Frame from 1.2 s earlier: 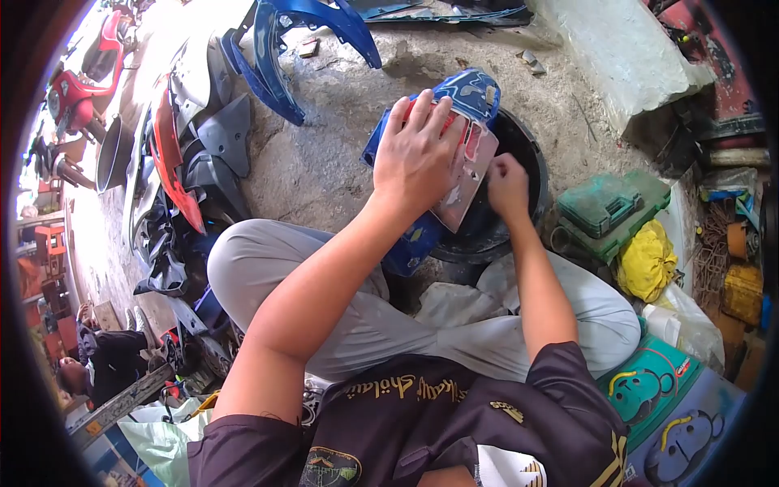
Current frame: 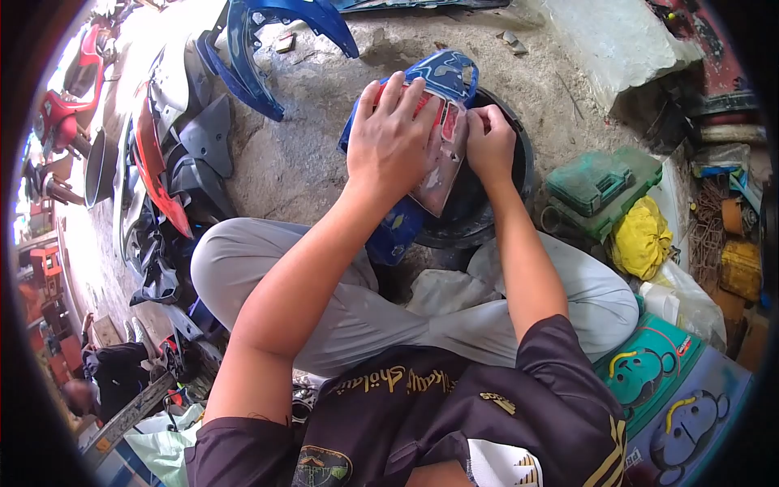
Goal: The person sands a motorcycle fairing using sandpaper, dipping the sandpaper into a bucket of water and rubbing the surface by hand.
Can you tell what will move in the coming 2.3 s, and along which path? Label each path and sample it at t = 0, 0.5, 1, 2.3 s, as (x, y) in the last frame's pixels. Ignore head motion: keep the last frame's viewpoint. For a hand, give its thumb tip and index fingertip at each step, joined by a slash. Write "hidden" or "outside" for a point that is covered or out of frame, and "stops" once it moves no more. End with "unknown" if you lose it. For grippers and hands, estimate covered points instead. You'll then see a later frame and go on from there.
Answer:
right hand: (470, 112)/(473, 117) (466, 114)/(467, 120) (465, 127)/(466, 129) (468, 109)/(469, 110)

